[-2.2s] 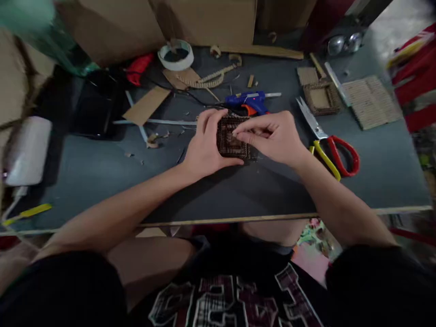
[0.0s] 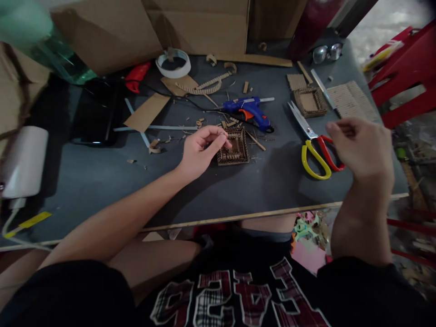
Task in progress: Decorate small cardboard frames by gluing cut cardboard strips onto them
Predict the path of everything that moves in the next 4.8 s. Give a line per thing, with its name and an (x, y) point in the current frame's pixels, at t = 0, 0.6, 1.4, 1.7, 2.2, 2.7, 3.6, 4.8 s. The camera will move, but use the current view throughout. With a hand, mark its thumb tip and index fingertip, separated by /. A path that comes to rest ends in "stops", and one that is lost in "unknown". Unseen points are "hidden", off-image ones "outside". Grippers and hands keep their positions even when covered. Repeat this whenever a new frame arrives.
red and yellow scissors: (313, 140) (325, 134) (257, 157) (255, 160) (256, 163) (256, 164) (307, 131) (307, 131)
blue hot glue gun: (247, 110) (247, 110) (247, 110) (247, 110) (247, 110) (247, 110) (247, 110) (260, 111)
short thin cardboard strip: (227, 139) (226, 135) (222, 131) (222, 134) (218, 134) (223, 135) (217, 126) hidden
left hand: (228, 135)/(227, 137) (223, 133)/(225, 136) (223, 128)/(222, 136) (221, 128)/(221, 136) (219, 128)/(218, 137) (225, 132)/(225, 137) (214, 125)/(213, 129) (195, 120)/(196, 117)
right hand: (321, 132)/(323, 130) (319, 151)/(330, 152) (262, 179)/(267, 176) (257, 176)/(264, 176) (260, 177)/(277, 172) (247, 178)/(268, 181) (304, 135)/(316, 123) (258, 117)/(257, 97)

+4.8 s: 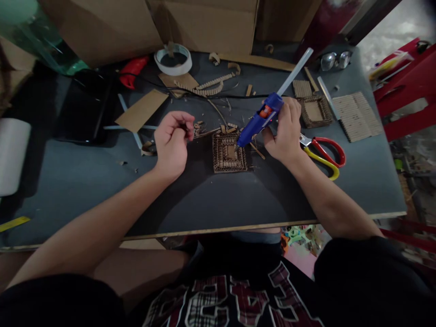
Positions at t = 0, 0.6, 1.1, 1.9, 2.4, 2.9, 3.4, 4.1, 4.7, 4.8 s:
blue hot glue gun: (262, 119) (257, 130) (256, 128) (256, 132) (255, 140) (257, 140) (259, 143) (258, 144) (259, 150) (256, 150)
left hand: (193, 124)/(194, 121) (204, 129)/(198, 129) (227, 161)/(217, 128) (225, 176)/(215, 129) stops
right hand: (259, 124)/(260, 103) (257, 130)/(252, 111) (255, 130)/(252, 111) (261, 133)/(256, 117) (259, 131)/(255, 118) (262, 130)/(254, 122) (260, 128)/(257, 123) (260, 133)/(253, 124) (263, 134)/(254, 130) (264, 133)/(254, 131)

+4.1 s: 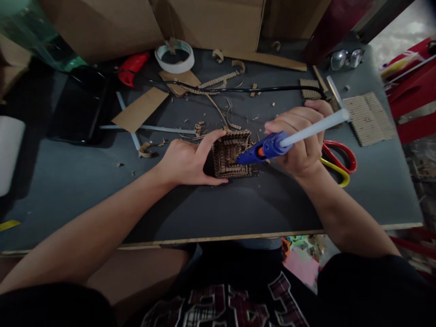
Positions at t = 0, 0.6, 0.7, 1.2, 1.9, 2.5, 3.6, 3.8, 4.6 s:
layered square cardboard frame: (232, 155) (232, 156) (233, 155) (229, 163) (229, 163) hidden (232, 164) stops
blue hot glue gun: (264, 148) (266, 154) (263, 155) (302, 113) (260, 103) stops
short thin cardboard strip: hidden hidden hidden hidden hidden hidden (229, 144) (231, 156) (233, 164)
left hand: (226, 180)/(217, 132) (226, 181)/(218, 132) (227, 180)/(220, 131) (220, 186)/(225, 139) (152, 98)/(184, 121) (156, 119)/(199, 131) (218, 189)/(229, 137) (220, 189)/(233, 134) (218, 181)/(235, 135)
right hand: (266, 136)/(258, 126) (269, 137)/(259, 132) (272, 136)/(260, 134) (291, 119)/(305, 76) (253, 105)/(270, 103) (194, 170)/(193, 167) (235, 148)/(225, 149) (242, 152)/(233, 157) (241, 162)/(238, 169)

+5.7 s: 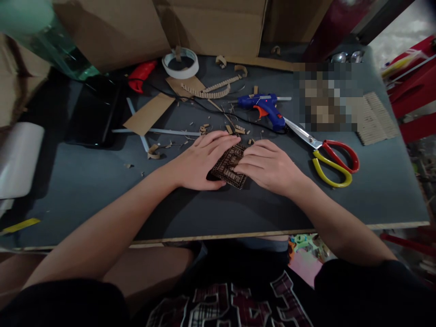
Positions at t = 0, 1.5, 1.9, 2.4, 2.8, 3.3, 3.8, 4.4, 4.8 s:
layered square cardboard frame: (232, 165) (231, 165) (231, 165) (231, 135) (242, 132) (274, 115) (235, 128) (227, 127) (227, 130)
left hand: (224, 181)/(239, 140) (228, 187)/(237, 139) (228, 188)/(238, 139) (236, 165)/(212, 106) (222, 88)/(214, 78) (212, 51)/(235, 47) (242, 152)/(227, 115) (241, 143)/(210, 114) (241, 144)/(210, 113)
right hand: (240, 165)/(236, 170) (244, 166)/(240, 174) (244, 170)/(239, 172) (245, 147)/(240, 130) (259, 137)/(253, 126) (288, 130)/(283, 124) (254, 146)/(253, 136) (246, 147)/(248, 137) (245, 147)/(247, 139)

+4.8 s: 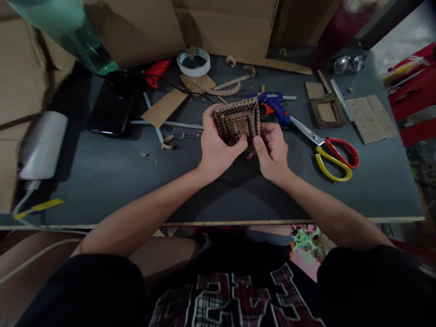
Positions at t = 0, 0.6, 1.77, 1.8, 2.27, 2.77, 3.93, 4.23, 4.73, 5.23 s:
layered square cardboard frame: (238, 123) (241, 122) (250, 147) (250, 147) (250, 147) (250, 147) (250, 147) (250, 147) (251, 142) (244, 150)
short thin cardboard strip: hidden hidden (258, 130) (258, 130) (252, 130) (253, 127) (275, 119) (258, 127) (254, 127) (254, 130)
left hand: (250, 137)/(222, 107) (251, 146)/(221, 103) (218, 128)/(216, 126) (218, 127)/(216, 125) (228, 128)/(226, 118) (244, 60)/(236, 50) unknown
right hand: (253, 139)/(255, 131) (252, 138)/(255, 128) (266, 133)/(261, 129) (266, 134)/(261, 130) (260, 136)/(253, 131) (259, 135)/(253, 128) (288, 113)/(276, 117) (262, 124)/(260, 128) (258, 131)/(253, 131) (254, 131)/(251, 129)

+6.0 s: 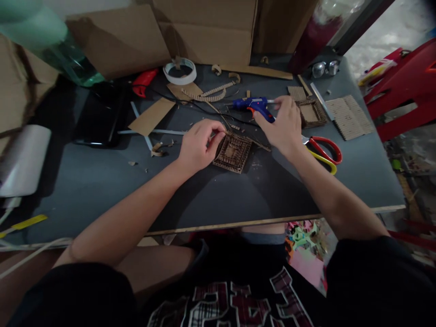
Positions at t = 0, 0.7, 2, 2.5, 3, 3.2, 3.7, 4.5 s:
blue hot glue gun: (254, 106) (271, 108) (249, 122) (251, 123) (249, 128) (250, 129) (249, 85) (248, 103)
left hand: (223, 136)/(225, 138) (198, 115)/(204, 121) (223, 133)/(224, 135) (223, 133)/(224, 135) (224, 133)/(225, 136) (223, 133)/(224, 136) (211, 119)/(212, 125) (230, 138)/(226, 145)
right hand: (253, 115)/(270, 103) (264, 121)/(270, 100) (256, 124)/(252, 110) (258, 124)/(253, 110) (258, 127)/(250, 114) (259, 126)/(251, 113) (244, 97)/(254, 96) (230, 138)/(226, 135)

